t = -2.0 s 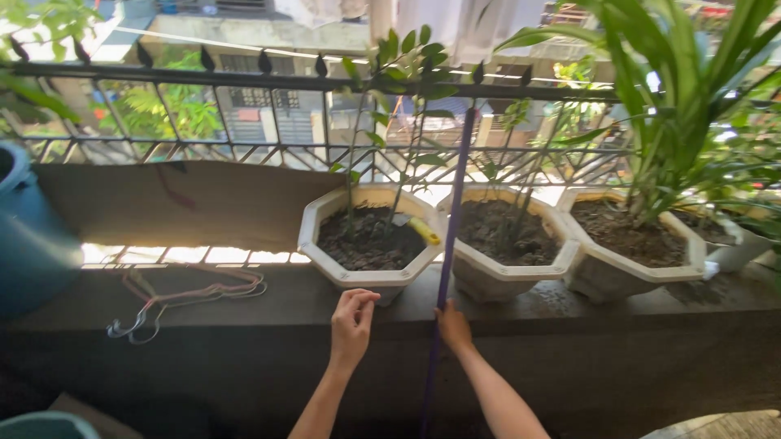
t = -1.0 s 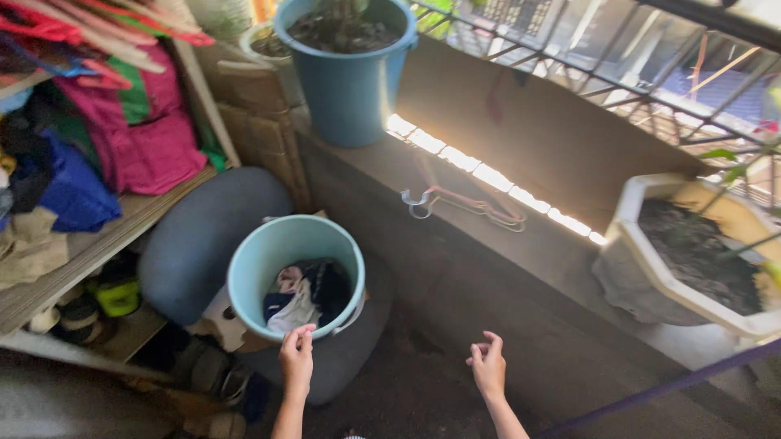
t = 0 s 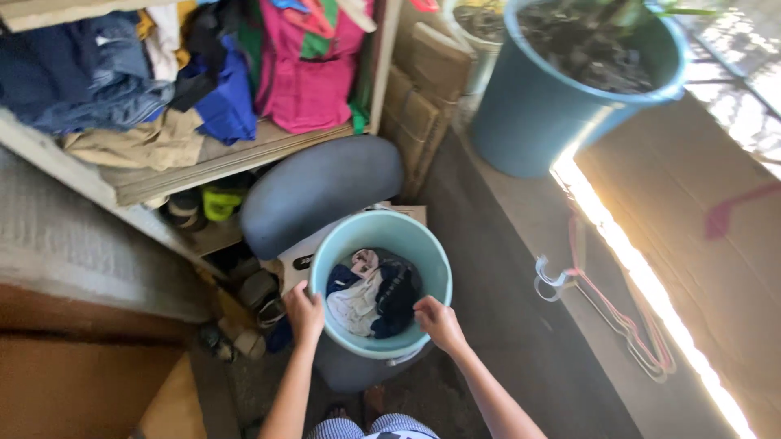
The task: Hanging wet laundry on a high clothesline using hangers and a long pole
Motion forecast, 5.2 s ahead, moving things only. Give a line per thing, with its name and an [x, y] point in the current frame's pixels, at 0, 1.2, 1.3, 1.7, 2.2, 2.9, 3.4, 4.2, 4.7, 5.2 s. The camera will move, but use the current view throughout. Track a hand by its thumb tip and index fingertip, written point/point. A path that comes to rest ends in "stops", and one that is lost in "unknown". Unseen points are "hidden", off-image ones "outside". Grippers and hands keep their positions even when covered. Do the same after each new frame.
light blue laundry bucket: [381, 284] [355, 282] [353, 280] [356, 281] [384, 295] stops
blue Nike T-shirt: [340, 279] [319, 291] [324, 289] [348, 315] [356, 324] [327, 281] [330, 283] [338, 296] [335, 291] [357, 275]
pale pinkish-white garment: [356, 299] [356, 299] [356, 299] [356, 299] [356, 299] [392, 301] [382, 305] [401, 309] [383, 313] [406, 321]
dark navy garment: [395, 296] [395, 296] [395, 296] [395, 296] [395, 296] [353, 318] [364, 312] stops
left hand: [317, 290]/[304, 276] [296, 292]/[286, 278] [294, 289]/[285, 276] [298, 286]/[289, 273] [351, 337]/[358, 322] [315, 294]/[305, 285] [313, 305]/[306, 288] [324, 319]/[319, 297] [321, 310]/[317, 291] [351, 281]/[342, 275]
right hand: [418, 313]/[415, 309] [322, 301]/[332, 293] [329, 303]/[335, 300] [382, 335]/[374, 338] [370, 339]/[368, 341] [341, 316]/[351, 316] [397, 281]/[391, 279] [377, 304]/[381, 301] [360, 336]/[375, 311] [388, 278]/[379, 282]

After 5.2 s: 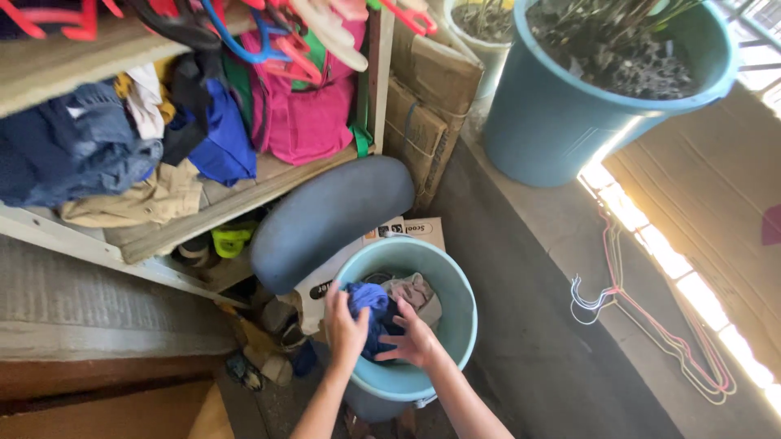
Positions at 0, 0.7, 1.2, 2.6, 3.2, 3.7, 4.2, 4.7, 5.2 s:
blue Nike T-shirt: [367, 301] [405, 285] [418, 276] [404, 272] [413, 275] [432, 301] [426, 293] [410, 274] [413, 298]
left hand: [363, 306]/[352, 301] [384, 250]/[383, 258] [429, 273]/[417, 267] [379, 232]/[375, 231] [382, 243]/[377, 239] [420, 286]/[415, 280] [412, 235]/[414, 233] [400, 215]/[395, 212] [424, 274]/[428, 245]
right hand: [401, 299]/[393, 300] [406, 250]/[408, 267] [427, 244]/[420, 256] [440, 257]/[445, 255] [451, 232]/[455, 230] [430, 248]/[443, 229] [434, 238]/[428, 230] [425, 273]/[427, 268] [406, 268]/[409, 252]

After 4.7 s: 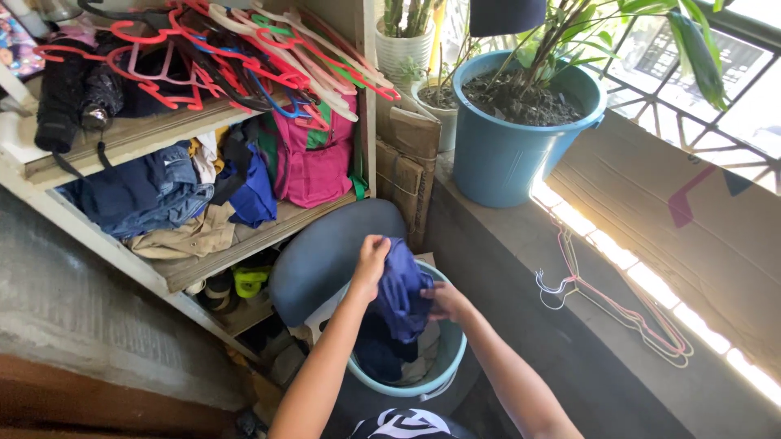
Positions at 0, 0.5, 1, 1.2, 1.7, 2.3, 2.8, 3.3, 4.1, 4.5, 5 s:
blue Nike T-shirt: [402, 290] [403, 304] [415, 308] [416, 310] [408, 301] [397, 308] [407, 267] [415, 281] [395, 304] [403, 310] [413, 300]
left hand: [387, 237]/[384, 236] [412, 283]/[414, 261] [409, 308]/[404, 283] [421, 281]/[418, 288] [422, 261]/[426, 270] [410, 269]/[395, 279] [403, 281]/[407, 295] [370, 275]/[366, 270] [400, 253]/[420, 262] [408, 283]/[414, 262] [383, 269]/[383, 261]
right hand: [415, 290]/[418, 289] [395, 276]/[397, 264] [437, 291]/[437, 281] [433, 287]/[443, 266] [412, 297]/[410, 288] [417, 273]/[429, 279] [400, 251]/[404, 217] [471, 260]/[476, 253] [423, 277]/[414, 287] [409, 309]/[402, 308] [462, 261]/[468, 268]

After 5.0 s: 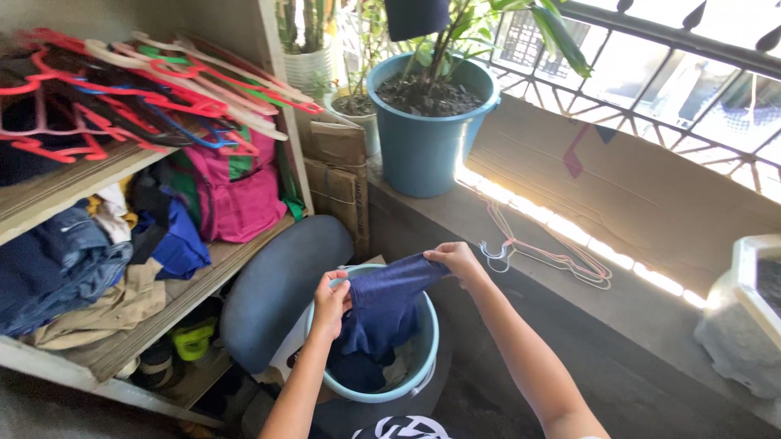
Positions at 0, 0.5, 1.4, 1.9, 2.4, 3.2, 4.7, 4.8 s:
blue Nike T-shirt: [386, 305] [392, 308] [373, 321] [360, 310] [368, 317] [385, 343] [380, 312] [377, 311]
pink wire hanger: [539, 245] [539, 245] [570, 235] [451, 305] [381, 311] [384, 299] [373, 253] [380, 249]
left hand: [347, 283]/[344, 276] [372, 281]/[376, 277] [353, 289]/[354, 281] [333, 269]/[346, 252] [362, 281]/[372, 265] [365, 366]/[371, 361] [281, 244]/[284, 249] [273, 242]/[273, 246]
right hand: [421, 254]/[428, 259] [457, 257]/[452, 252] [532, 215]/[521, 208] [444, 281]/[438, 278] [381, 270]/[376, 265] [395, 219]/[385, 212] [371, 238]/[372, 240] [383, 234]/[384, 237]

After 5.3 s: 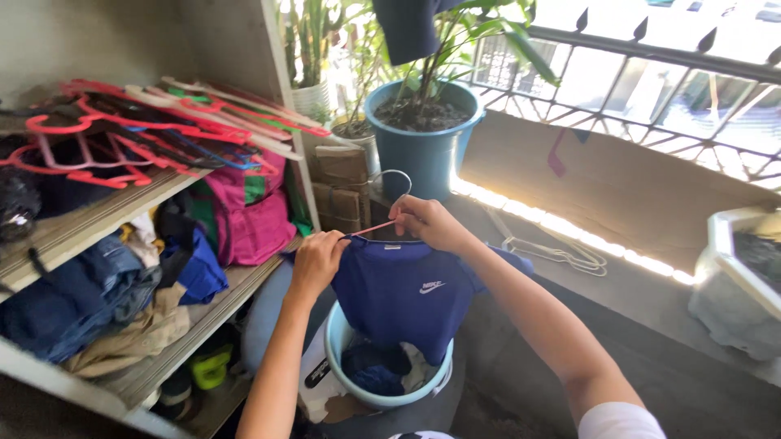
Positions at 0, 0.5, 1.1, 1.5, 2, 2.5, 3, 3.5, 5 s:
blue Nike T-shirt: [400, 293] [441, 276] [585, 302] [713, 351] outside outside outside outside outside
pink wire hanger: [400, 228] [447, 197] [600, 229] [758, 259] outside outside outside hidden hidden
left hand: [349, 240]/[344, 241] [389, 208]/[384, 209] [537, 227]/[533, 218] [569, 214]/[571, 222] [740, 278]/[739, 275] outside outside outside outside
right hand: [399, 217]/[395, 220] [529, 223]/[524, 224] [694, 266]/[707, 267] outside outside outside unknown

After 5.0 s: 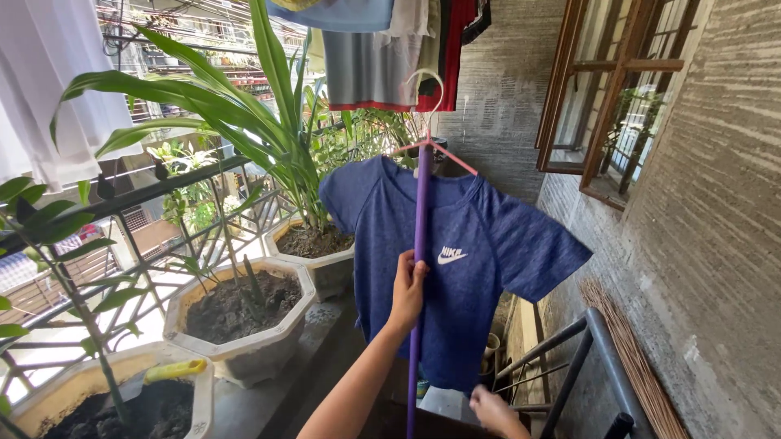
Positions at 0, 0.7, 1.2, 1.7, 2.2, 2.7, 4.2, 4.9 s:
long purple pole: [416, 311] [488, 245] [489, 229] [468, 178] [464, 111] [465, 63] [407, 24] [471, 7]
blue Nike T-shirt: [433, 271] [502, 189] [487, 176] [475, 109] [470, 64] [462, 4] outside outside
pink wire hanger: [428, 149] hidden hidden [474, 8] outside outside outside outside
light blue garment: [336, 12] [336, 12] [336, 12] [336, 12] [336, 12] [336, 12] outside outside
left hand: [422, 261]/[420, 253] [482, 207]/[483, 196] [418, 175]/[424, 176] [407, 119]/[407, 122] [396, 84]/[395, 77] [373, 32]/outside [347, 37]/outside [363, 42]/[358, 2]
right hand: [472, 400]/[473, 403] [480, 314]/[475, 309] [488, 247]/[484, 257] [465, 208]/[463, 217] [460, 153]/[456, 160] [441, 89]/[440, 99] outside [427, 12]/outside

